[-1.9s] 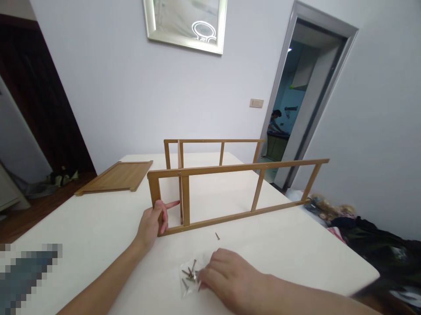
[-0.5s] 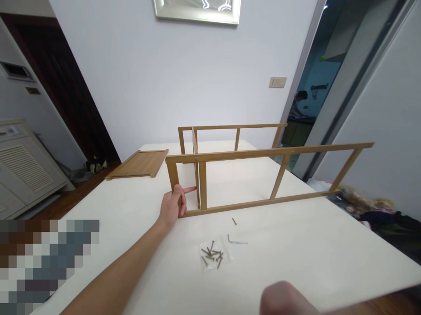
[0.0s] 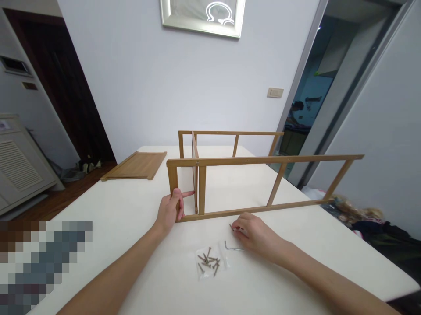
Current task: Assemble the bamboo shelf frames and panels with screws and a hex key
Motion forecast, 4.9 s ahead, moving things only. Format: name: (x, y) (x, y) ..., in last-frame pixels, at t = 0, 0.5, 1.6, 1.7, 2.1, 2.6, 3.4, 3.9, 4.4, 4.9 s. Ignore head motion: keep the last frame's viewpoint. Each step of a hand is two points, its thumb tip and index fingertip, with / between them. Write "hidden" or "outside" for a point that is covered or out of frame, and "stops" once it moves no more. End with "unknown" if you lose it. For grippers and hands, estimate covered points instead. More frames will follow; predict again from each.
single metal screw: (232, 227) (208, 224) (196, 219) (196, 220) (196, 221) hidden hidden hidden hidden hidden
bamboo shelf frame assembly: (241, 161) (240, 161) (236, 161) (236, 160) (240, 160) (239, 161) (239, 163) (239, 164) (239, 173) (239, 175)
left hand: (180, 188)/(183, 209) (180, 187)/(182, 209) (178, 186)/(181, 207) (177, 186)/(181, 208) (178, 186)/(182, 207) (179, 186)/(182, 208) (180, 187)/(183, 207) (179, 188)/(183, 208) (182, 194)/(184, 210) (190, 197)/(190, 211)
right hand: (239, 228)/(235, 234) (214, 222)/(209, 228) (199, 219)/(198, 222) (199, 220)/(198, 222) (202, 223)/(206, 213) (200, 219)/(207, 219) (200, 218)/(207, 218) stops

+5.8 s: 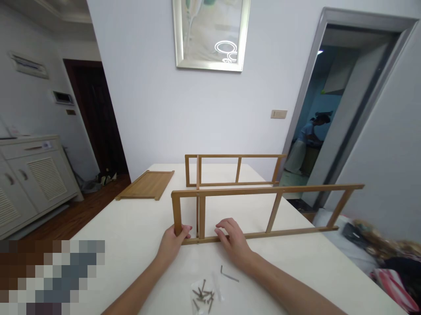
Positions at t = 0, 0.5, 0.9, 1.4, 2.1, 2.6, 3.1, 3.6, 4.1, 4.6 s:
silver L-shaped hex key: (228, 276) (226, 280) (221, 255) (201, 254) (197, 254) (198, 254) (198, 253) stops
left hand: (190, 224)/(187, 231) (175, 231)/(167, 232) (183, 239)/(184, 245) (200, 249)/(198, 257) (196, 261)/(196, 264) (197, 260)/(199, 267) (197, 259)/(198, 265) (196, 256)/(196, 260) (197, 255)/(197, 261) (194, 252)/(193, 260)
right hand: (220, 229)/(217, 230) (234, 280)/(232, 276) (230, 259)/(226, 262) (211, 252)/(205, 256) (221, 235)/(219, 230) (216, 241)/(214, 239) stops

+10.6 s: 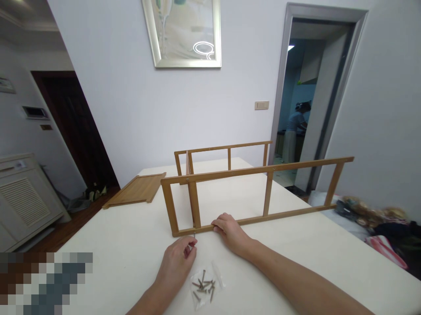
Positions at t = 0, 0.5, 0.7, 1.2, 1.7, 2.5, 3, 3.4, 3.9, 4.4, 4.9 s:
left hand: (192, 246)/(196, 245) (190, 246)/(193, 248) (190, 245)/(193, 250) (190, 245)/(194, 253) (190, 245)/(194, 247) (192, 248)/(200, 248) (194, 250)/(203, 249) (195, 250)/(203, 252) (190, 252)/(201, 253) (193, 248)/(199, 254) (190, 251)/(204, 248)

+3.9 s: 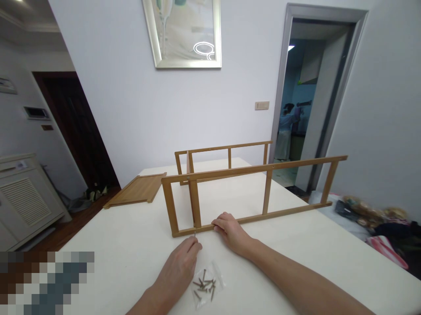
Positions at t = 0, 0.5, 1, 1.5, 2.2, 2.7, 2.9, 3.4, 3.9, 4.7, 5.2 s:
silver L-shaped hex key: (195, 236) (194, 239) (196, 241) (193, 248) (187, 239) (191, 238) (191, 238) (193, 238) hidden hidden hidden
left hand: (191, 251)/(202, 252) (193, 247)/(199, 253) (190, 251)/(204, 247) (182, 239)/(187, 229) (182, 234)/(184, 239) (182, 232)/(184, 237) (182, 232)/(184, 238) (183, 233)/(185, 238) (182, 230)/(185, 228) (173, 222)/(175, 231) (176, 231)/(175, 231)
right hand: (216, 226)/(211, 227) (216, 227)/(211, 228) (215, 228)/(210, 228) (198, 248)/(193, 248) (184, 263)/(186, 255) (191, 258)/(194, 257) (195, 252)/(195, 254) (197, 253)/(191, 250) (218, 227)/(213, 230) (222, 222)/(217, 225) (222, 223)/(217, 227)

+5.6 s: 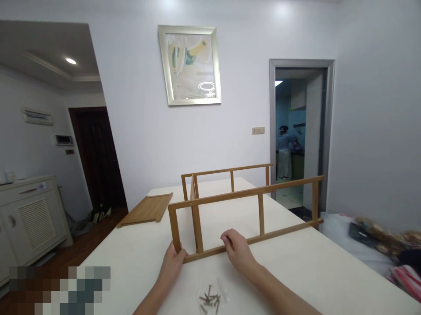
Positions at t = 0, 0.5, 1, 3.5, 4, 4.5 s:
silver L-shaped hex key: hidden (217, 237) (213, 240) (192, 214) (193, 213) (193, 211)
left hand: (184, 250)/(182, 249) (185, 255)/(183, 253) (176, 243)/(173, 234) (191, 218)/(192, 220) (193, 217)/(194, 219) (194, 213)/(193, 216)
right hand: (226, 237)/(222, 242) (224, 236)/(219, 231) (220, 239)/(217, 239) unknown

